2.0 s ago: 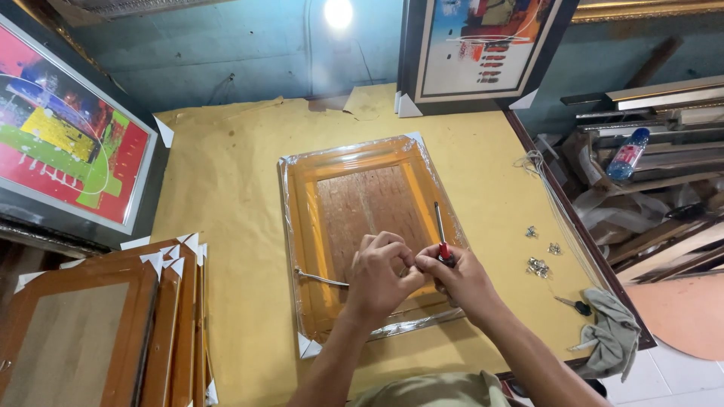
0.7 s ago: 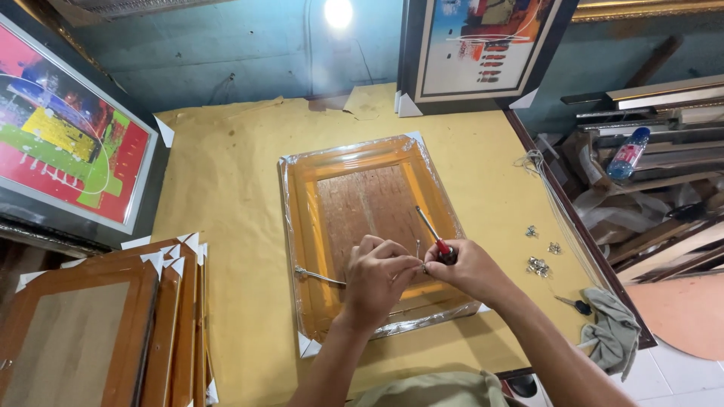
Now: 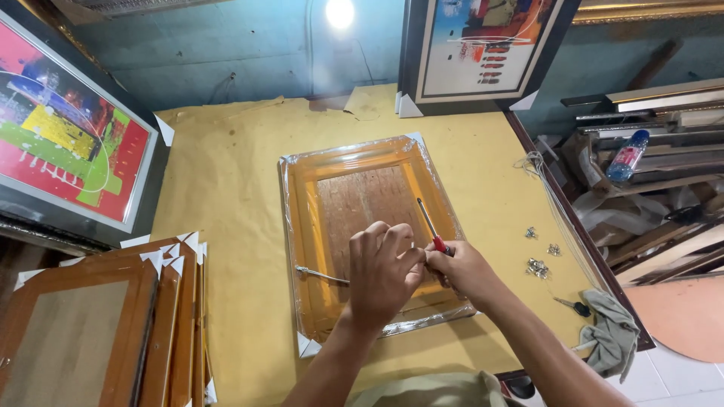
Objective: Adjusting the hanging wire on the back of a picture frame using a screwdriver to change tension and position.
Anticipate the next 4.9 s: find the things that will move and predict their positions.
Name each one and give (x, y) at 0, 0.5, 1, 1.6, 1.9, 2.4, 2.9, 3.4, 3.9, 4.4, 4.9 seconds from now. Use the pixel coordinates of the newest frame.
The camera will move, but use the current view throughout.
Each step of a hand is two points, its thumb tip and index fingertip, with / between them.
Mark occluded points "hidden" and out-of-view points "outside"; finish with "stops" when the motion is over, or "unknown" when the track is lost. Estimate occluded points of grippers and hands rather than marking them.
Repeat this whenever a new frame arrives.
red-handled screwdriver: (438, 242) (439, 241) (437, 240) (436, 243) (431, 244) (416, 242) (423, 241) (447, 236) (459, 227) (470, 242) (550, 256)
white hanging cord: (342, 282) (350, 283) (346, 281) (347, 278) (350, 284) (338, 276) (336, 278) (390, 259) (379, 244) (363, 283) (363, 268)
small metal ring hanger: (427, 264) (427, 261) (421, 259) (423, 260) (418, 262) (407, 253) (413, 257) (411, 253) (444, 235) (449, 256) hidden
left hand: (418, 255)/(414, 259) (419, 266)/(418, 260) (418, 264)/(420, 259) (419, 265)/(418, 259) (412, 271)/(406, 268) (395, 257)/(392, 250) (411, 256)/(408, 248) (392, 236)/(393, 243) (371, 233)/(358, 229) (358, 267)/(357, 258) (388, 279)/(386, 264)
right hand: (422, 256)/(429, 269) (428, 259)/(427, 261) (426, 259)/(429, 266) (426, 260)/(428, 266) (421, 261)/(424, 268) (404, 257)/(413, 265) (413, 259)/(413, 264) (418, 256)/(419, 241) (426, 239)/(437, 235) (451, 255)/(446, 247) (537, 263)/(533, 261)

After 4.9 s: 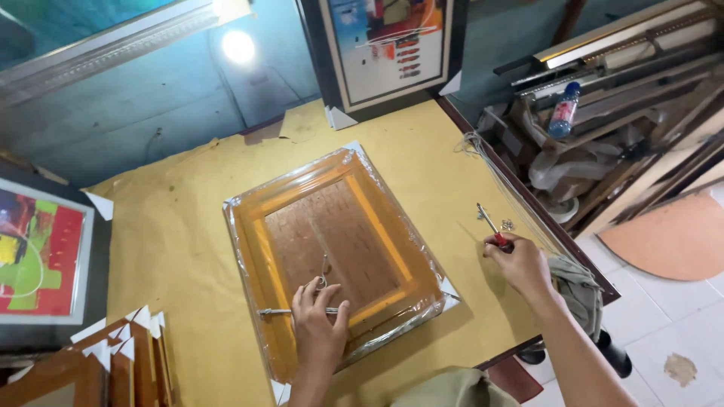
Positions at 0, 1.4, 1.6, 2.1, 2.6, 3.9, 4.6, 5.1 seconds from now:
red-handled screwdriver: (498, 237) (373, 276) (372, 275) (378, 272) (349, 278) (407, 183) (444, 162) (328, 276)
white hanging cord: (324, 296) (309, 302) (309, 302) (312, 304) (321, 310) (339, 241) (353, 233) (351, 255)
small metal ring hanger: (264, 312) (264, 312) (264, 312) (268, 313) (309, 299) (285, 285) (269, 298) (295, 285)
left hand: (344, 305)/(340, 290) (324, 330)/(328, 325) (301, 335)/(305, 328) (267, 325)/(263, 310) (304, 312)/(305, 300) (278, 292)/(275, 282) (260, 304)/(259, 294) (288, 292)/(288, 281)
right hand: (487, 248)/(485, 246) (373, 287)/(376, 290) (367, 284)/(369, 290) (371, 287)/(369, 281) (331, 304)/(329, 291) (395, 197)/(398, 204) (430, 175)/(436, 180) (323, 297)/(309, 283)

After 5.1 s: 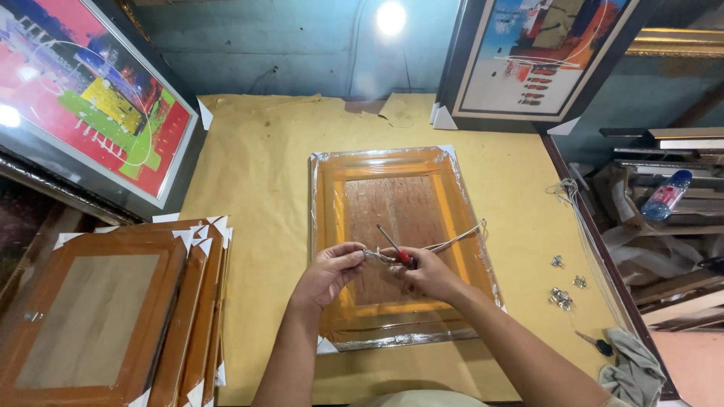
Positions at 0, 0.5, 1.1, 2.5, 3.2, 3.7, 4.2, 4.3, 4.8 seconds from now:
red-handled screwdriver: (403, 256) (438, 235) (436, 241) (439, 251) (434, 254) (433, 257) (438, 256) stops
white hanging cord: (436, 245) (418, 244) (419, 237) (430, 243) stops
small metal ring hanger: (365, 252) (362, 262) (344, 257) (409, 259) (414, 262) (408, 271) stops
left hand: (362, 255)/(363, 246) (357, 264)/(358, 254) (345, 263)/(342, 254) (405, 264)/(408, 261) (408, 264)/(411, 263) (404, 268)/(408, 268) (408, 261)/(411, 262) (406, 265)/(409, 264) (407, 272)/(409, 273)
right hand: (393, 273)/(382, 255) (422, 243)/(424, 245) (425, 254)/(431, 242) (413, 257)/(415, 258) (411, 265)/(408, 259) (417, 274)/(414, 276) (410, 268)/(408, 263) stops

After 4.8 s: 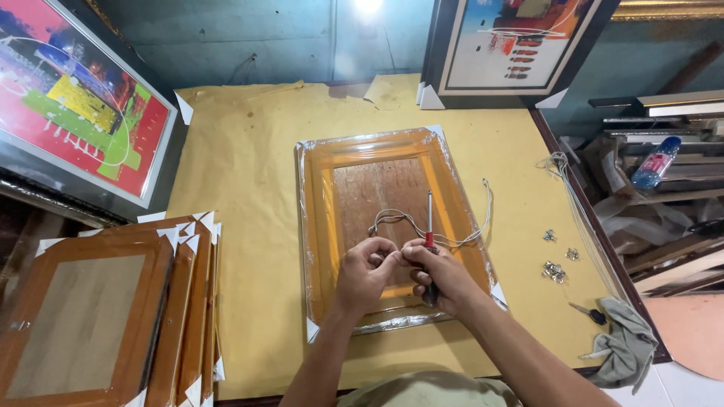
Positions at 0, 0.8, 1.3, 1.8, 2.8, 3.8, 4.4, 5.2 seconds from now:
red-handled screwdriver: (429, 239) (426, 243) (448, 237) (558, 241) (619, 237) (625, 247) (442, 263) (452, 244)
small metal ring hanger: (417, 272) (417, 272) (417, 272) (417, 272) (417, 272) (417, 272) (422, 272) (421, 253)
small metal ring hanger: (400, 254) (402, 264) (392, 252) (411, 258) (539, 263) hidden hidden hidden
left hand: (397, 257)/(399, 258) (395, 259)/(398, 264) (388, 251)/(391, 253) (403, 259)/(403, 264) (535, 267)/(531, 269) (538, 265)/(542, 246) (416, 279)/(416, 274) (420, 261)/(423, 255)
right hand: (405, 251)/(403, 246) (405, 264)/(405, 258) (423, 256)/(421, 252) (535, 250)/(533, 250) (608, 245)/(606, 240) (612, 246)/(602, 248) (439, 270)/(437, 265) (427, 251)/(421, 254)

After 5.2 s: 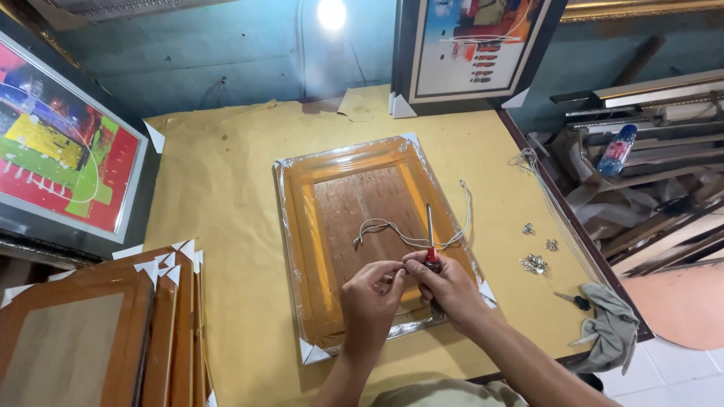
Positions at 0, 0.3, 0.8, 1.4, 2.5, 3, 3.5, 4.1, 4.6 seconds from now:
left hand: (401, 274)/(403, 267) (400, 267)/(404, 262) (393, 256)/(400, 255) (399, 252)/(404, 254) (402, 260)/(409, 259) (403, 259)/(409, 259) (401, 258)/(405, 258) (406, 254)/(408, 259) (399, 258)/(402, 255)

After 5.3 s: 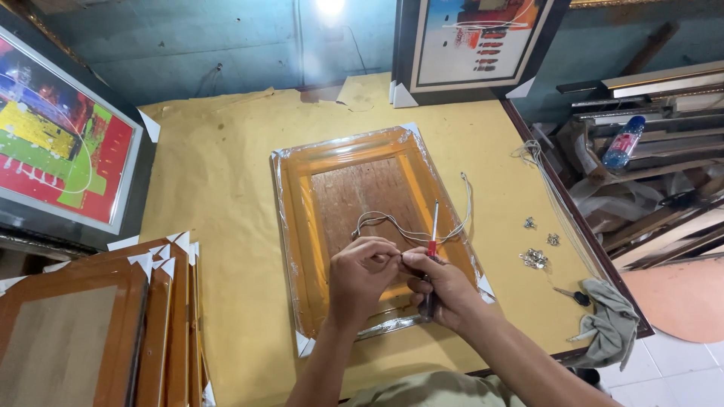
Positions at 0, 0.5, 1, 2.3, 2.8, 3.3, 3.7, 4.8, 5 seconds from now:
red-handled screwdriver: (432, 248) (431, 245) (433, 239) (427, 244) (429, 240) (429, 241) (431, 240) (444, 243) (482, 237)
small metal ring hanger: (400, 256) (403, 254) (403, 252) (401, 255) (405, 256) (404, 255) (402, 255) (388, 251) (385, 251)
left hand: (398, 260)/(399, 256) (398, 259)/(402, 257) (398, 258)/(401, 256) (396, 260)/(397, 261) (397, 261)/(396, 265) (395, 260)/(396, 262) (396, 259)/(393, 265) (383, 262)/(380, 263) (380, 259)/(377, 264)
right hand: (405, 258)/(405, 253) (406, 255)/(400, 246) (405, 251)/(402, 243) (408, 257)/(404, 248) (405, 255)/(401, 246) (409, 256)/(403, 245) (405, 255)/(409, 251) (415, 256)/(419, 256) (453, 245)/(453, 237)

